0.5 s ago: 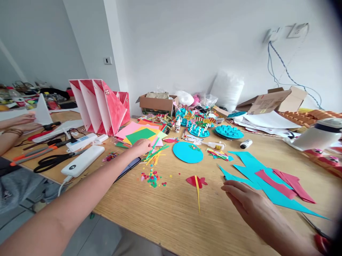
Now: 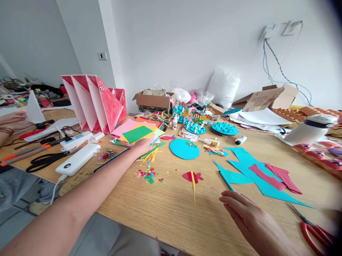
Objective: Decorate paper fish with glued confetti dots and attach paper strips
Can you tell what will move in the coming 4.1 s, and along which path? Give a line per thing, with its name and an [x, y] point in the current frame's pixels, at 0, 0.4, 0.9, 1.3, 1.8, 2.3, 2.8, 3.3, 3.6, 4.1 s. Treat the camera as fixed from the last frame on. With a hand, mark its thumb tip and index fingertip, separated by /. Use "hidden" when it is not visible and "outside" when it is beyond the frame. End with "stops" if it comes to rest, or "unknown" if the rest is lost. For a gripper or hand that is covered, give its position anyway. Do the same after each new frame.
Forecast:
green paper strip: hidden hidden [154, 137] [170, 138] [207, 188] [215, 205] [211, 196] [208, 198] [205, 198] [203, 197]
left hand: [153, 148]/[150, 146] [156, 147]/[151, 145] [147, 143]/[148, 143] [173, 146]/[173, 146] [213, 185]/[208, 185] [209, 175]/[201, 176] [207, 171]/[203, 170] [201, 169]/[198, 169] [196, 168]/[196, 169] [194, 168]/[194, 170]
right hand: [228, 202]/[219, 203] [226, 208]/[220, 208] [230, 214]/[221, 212] [226, 203]/[220, 202] [206, 199]/[209, 217] [215, 212]/[212, 207] [214, 205]/[215, 196] [209, 204]/[205, 202] [207, 206]/[202, 203] [205, 205]/[199, 203]

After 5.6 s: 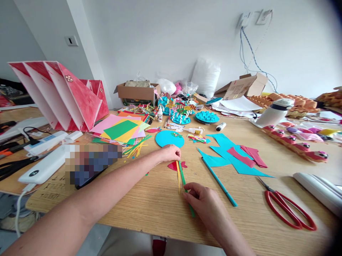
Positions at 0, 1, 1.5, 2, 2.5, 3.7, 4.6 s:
teal pen: [219, 181] [219, 181] [219, 181] [219, 181] [218, 180] [191, 154] [198, 142]
left hand: [178, 160]/[178, 161] [178, 160]/[178, 161] [178, 160]/[179, 161] [178, 160]/[179, 160] [179, 151]/[180, 152] [186, 205]/[187, 193] [185, 205]/[188, 194]
right hand: [186, 193]/[182, 193] [186, 194]/[182, 194] [184, 194]/[182, 195] [184, 194]/[181, 195] [216, 180]/[219, 183] [187, 161]/[187, 162] [194, 146]/[195, 139]

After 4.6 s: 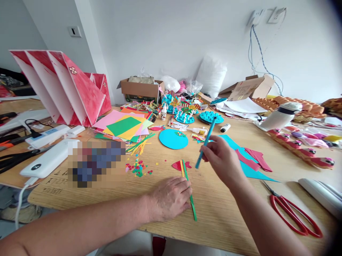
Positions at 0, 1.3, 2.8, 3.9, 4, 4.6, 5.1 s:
teal pen: [206, 143] [197, 153] [191, 146] [196, 156] stops
right hand: [201, 147]/[202, 140] [190, 158]/[190, 158] [188, 152]/[187, 152] [191, 163]/[191, 164] stops

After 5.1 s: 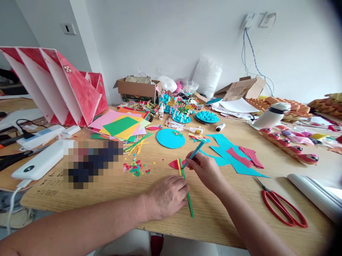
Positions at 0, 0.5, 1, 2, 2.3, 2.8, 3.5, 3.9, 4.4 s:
teal pen: [193, 154] [188, 146] [189, 147] [192, 153] [189, 147] [190, 148] [227, 170] [234, 184] [232, 184]
left hand: [188, 202]/[189, 194] [188, 202]/[189, 194] [187, 202]/[188, 194] [187, 202]/[188, 195] [188, 202]/[189, 193] [187, 202]/[189, 194] [188, 203]/[190, 195] [157, 142]/[160, 143] [134, 144]/[135, 144]
right hand: [188, 160]/[188, 162] [185, 151]/[183, 152] [185, 153]/[184, 154] [187, 158]/[187, 159] [185, 152]/[184, 153] [186, 154]/[185, 155] [213, 168]/[208, 166] [236, 184]/[222, 175] [238, 177]/[233, 171]

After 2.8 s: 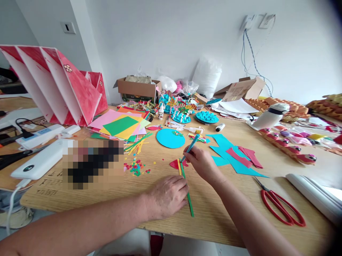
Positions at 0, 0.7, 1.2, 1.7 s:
teal pen: [190, 148] [227, 170] [233, 184] [232, 184]
left hand: [187, 201]/[189, 193] [189, 203]/[190, 195] [157, 142]/[160, 143] [134, 144]/[135, 144]
right hand: [186, 154]/[185, 155] [213, 167]/[208, 165] [236, 183]/[222, 175] [237, 177]/[233, 171]

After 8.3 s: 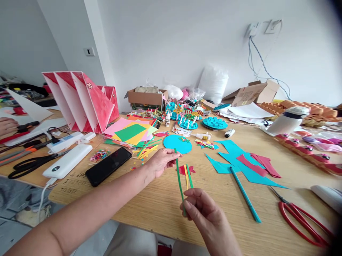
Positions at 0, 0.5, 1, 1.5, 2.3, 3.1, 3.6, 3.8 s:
thin green paper strip: [180, 185] [187, 194] [187, 190] [187, 185] stops
left hand: [183, 156]/[181, 158] [192, 167]/[187, 168] [192, 164]/[186, 167] [185, 162]/[184, 162] [183, 162]/[184, 164] stops
right hand: [187, 202]/[184, 199] [197, 203]/[183, 198] [195, 200]/[186, 199] [191, 192]/[188, 196] [192, 191]/[188, 195] [192, 192]/[187, 195] [193, 193]/[187, 195] [194, 195]/[188, 196]

